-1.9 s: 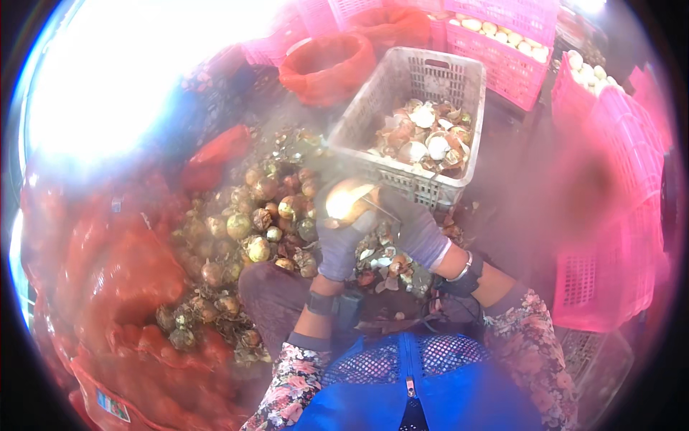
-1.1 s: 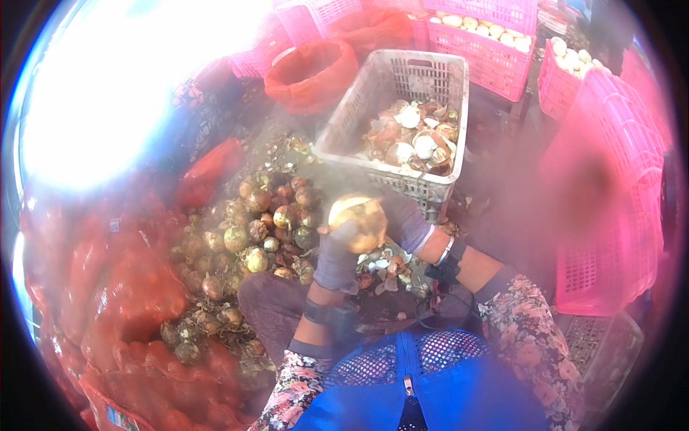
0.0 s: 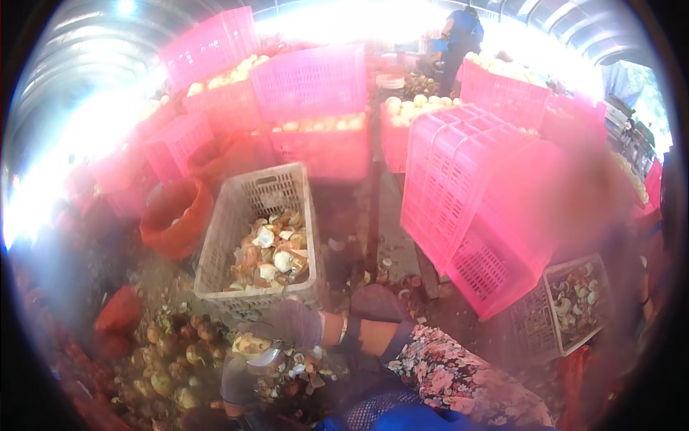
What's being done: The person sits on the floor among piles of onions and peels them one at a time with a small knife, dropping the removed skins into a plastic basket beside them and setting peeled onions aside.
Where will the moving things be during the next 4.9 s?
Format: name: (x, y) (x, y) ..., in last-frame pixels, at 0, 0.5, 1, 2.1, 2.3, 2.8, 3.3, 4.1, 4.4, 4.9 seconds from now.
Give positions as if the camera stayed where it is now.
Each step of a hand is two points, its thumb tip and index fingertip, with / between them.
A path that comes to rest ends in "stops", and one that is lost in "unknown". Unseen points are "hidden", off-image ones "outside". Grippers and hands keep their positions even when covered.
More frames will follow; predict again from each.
peeled yellow onion: (254, 347) (267, 332) (259, 332) (260, 324) (259, 333) (237, 336) (146, 194) (173, 217) stops
large yellow onion: (187, 398) (187, 398) (187, 398) (187, 398) (187, 398) (187, 398) (194, 401) (200, 405) (191, 388) (195, 330)
small knife: (269, 357) (302, 245) (252, 327) (257, 303) (267, 276) hidden hidden (253, 343) (243, 336) (222, 320)
left hand: (251, 358)/(256, 340) (265, 350)/(242, 330) (264, 340)/(233, 328) (256, 338)/(229, 326) (261, 344)/(235, 329) (222, 351)/(223, 336) (121, 296)/(119, 277) (208, 405)/(184, 396) (184, 390)/(178, 382) (174, 336)/(190, 312)
right hand: (265, 337)/(246, 322) (284, 244)/(276, 245) (263, 330)/(240, 314) (251, 323)/(254, 330) (256, 297)/(254, 305) (286, 238)/(286, 233) (275, 295)/(246, 282) (263, 348)/(241, 335) (247, 342)/(217, 329) (230, 342)/(207, 305)

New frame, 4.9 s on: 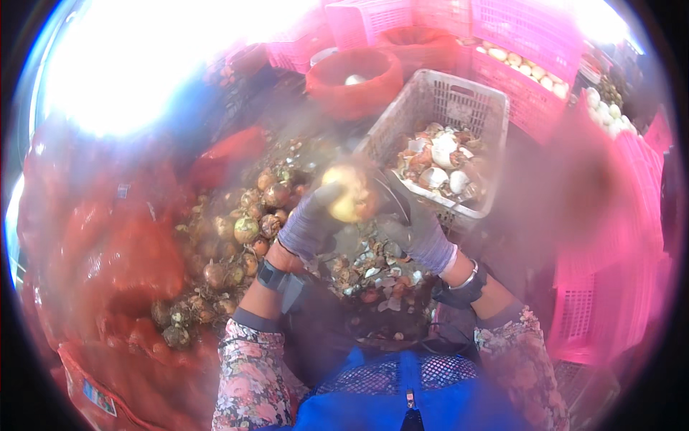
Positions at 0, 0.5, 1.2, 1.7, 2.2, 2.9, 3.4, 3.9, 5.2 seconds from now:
large yellow onion: (349, 193) (386, 221) (394, 235) (362, 219) (363, 225) (373, 231) (380, 240) (382, 241) (389, 224)
small knife: (394, 197) (413, 194) (458, 172) (401, 224) (404, 227) (391, 230) hidden hidden (453, 196)
left hand: (338, 189)/(360, 173) (383, 230)/(377, 195) (375, 235)/(396, 209) (384, 235)/(339, 189) (388, 242)/(339, 191) (385, 245)/(354, 198) (357, 230)/(378, 214) (352, 227)/(379, 215) (405, 243)/(390, 212)
right hand: (388, 222)/(386, 175) (405, 214)/(402, 189) (434, 188)/(433, 183) (400, 236)/(391, 208) (401, 248)/(388, 222) (404, 247)/(387, 219) (412, 240)/(396, 219) (414, 227)/(403, 210) (424, 212)/(416, 212)

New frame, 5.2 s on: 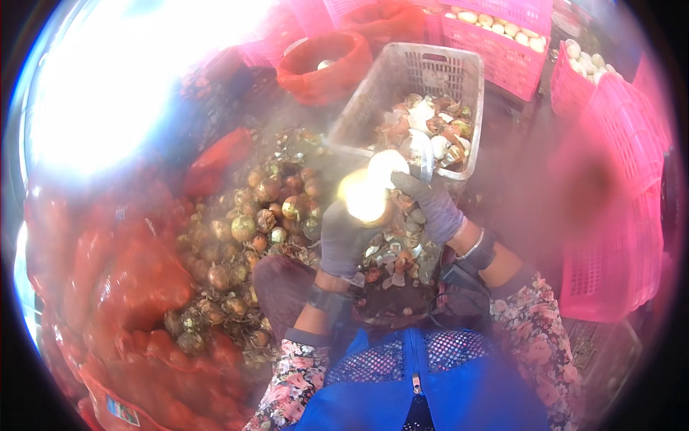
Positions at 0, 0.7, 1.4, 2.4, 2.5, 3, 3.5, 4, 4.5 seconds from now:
large yellow onion: (365, 198) (344, 200) (353, 204) (357, 225) (357, 224) (386, 221) (365, 207) (366, 209) (368, 200)
small knife: (426, 161) (379, 181) (386, 205) hidden hidden hidden (379, 210) (379, 199) (400, 190)
left hand: (388, 215)/(369, 187) (338, 201)/(349, 180) (379, 213)/(334, 181) (324, 224)/(357, 194) (324, 223)/(358, 194) (391, 240)/(382, 206) (390, 222)/(363, 194) (381, 221)/(360, 195) (382, 215)/(356, 181)
right hand: (397, 181)/(392, 182) (380, 200)/(365, 188) (379, 216)/(371, 186) (388, 215)/(371, 192) (390, 213)/(375, 190) (409, 183)/(405, 157) (387, 210)/(375, 183) (389, 204)/(371, 178) (387, 206)/(378, 170)

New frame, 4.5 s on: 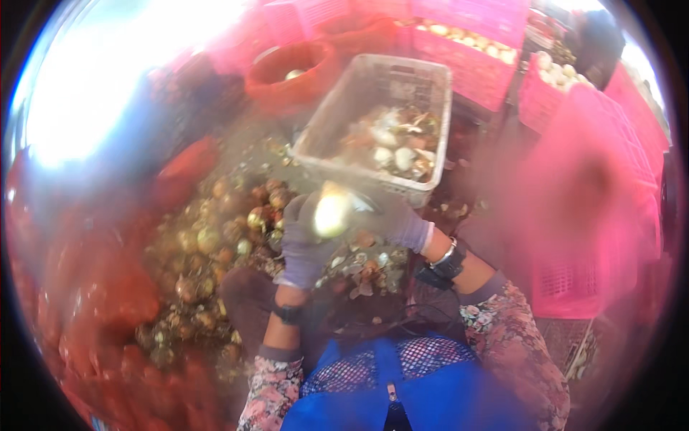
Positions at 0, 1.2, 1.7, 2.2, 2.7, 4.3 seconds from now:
large yellow onion: (332, 212) (343, 221) (339, 220) (341, 225) (310, 212) (321, 221)
small knife: (364, 201) hidden hidden (371, 191) (376, 180) (335, 215)
left hand: (346, 227)/(320, 193) (348, 230)/(330, 201) (342, 230)/(327, 204) (349, 233)/(330, 208) (333, 223)/(300, 197) (337, 230)/(309, 204)
right hand: (351, 217)/(342, 181) (366, 215)/(346, 190) (360, 220)/(345, 199) (369, 211)/(360, 203) (359, 201)/(354, 198) (350, 215)/(327, 192)

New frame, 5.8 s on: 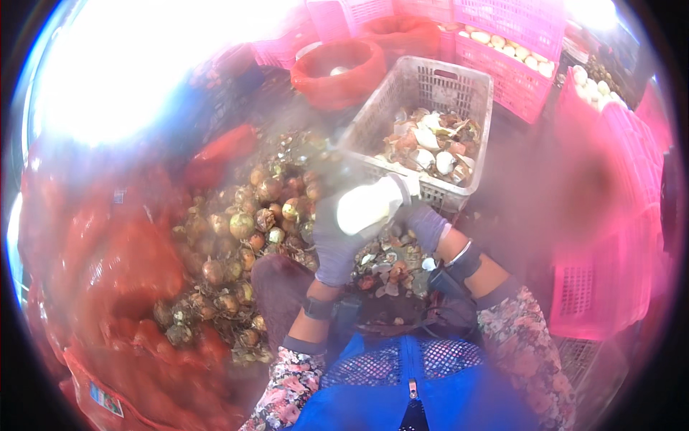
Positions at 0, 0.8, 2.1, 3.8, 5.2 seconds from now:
large yellow onion: (361, 210) (312, 120) hidden hidden hidden
brown-skinned onion: hidden hidden (313, 230) (408, 204) (380, 219)
small knife: (403, 191) (404, 177) (400, 266) hidden (409, 222)
left hand: (384, 224)/(352, 195) (336, 137)/(316, 126) (333, 238)/(316, 233) (413, 213)/(405, 185) (400, 237)/(374, 195)
right hand: (389, 224)/(381, 220) (419, 187)/(412, 169) (413, 268)/(399, 248) (423, 199)/(421, 186) (414, 234)/(397, 205)

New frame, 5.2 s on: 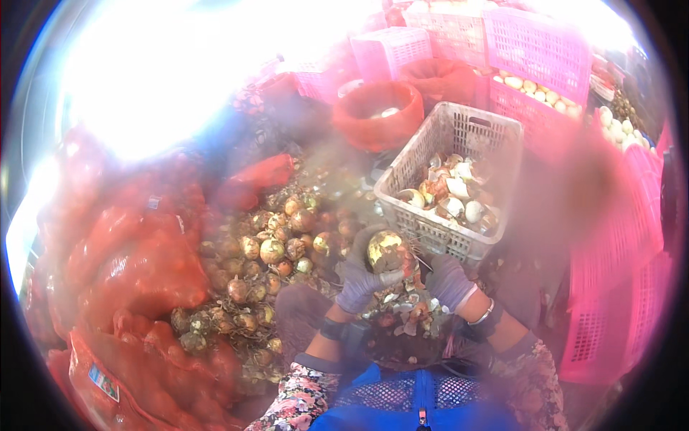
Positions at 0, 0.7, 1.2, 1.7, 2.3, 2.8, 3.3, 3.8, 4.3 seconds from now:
brown-skinned onion: (389, 254) (395, 263) (395, 266) (392, 274) (393, 275) (404, 255) (363, 245) (374, 248) (392, 244)
small knife: (421, 262) (415, 260) hidden hidden hidden hidden (495, 190) (415, 229) (425, 244)
left hand: (405, 274)/(386, 230) (406, 275)/(390, 238) (391, 268)/(400, 250) (373, 268)/(396, 253) (369, 269)/(403, 259) (402, 267)/(404, 248) (349, 242)/(381, 232) (349, 242)/(387, 231) (410, 257)/(389, 221)
right hand: (424, 274)/(412, 243) (426, 269)/(409, 241) (422, 267)/(410, 242) (421, 277)/(401, 254) (417, 275)/(411, 250) (429, 261)/(423, 242) (484, 185)/(470, 191) (418, 252)/(409, 259) (421, 260)/(416, 236)

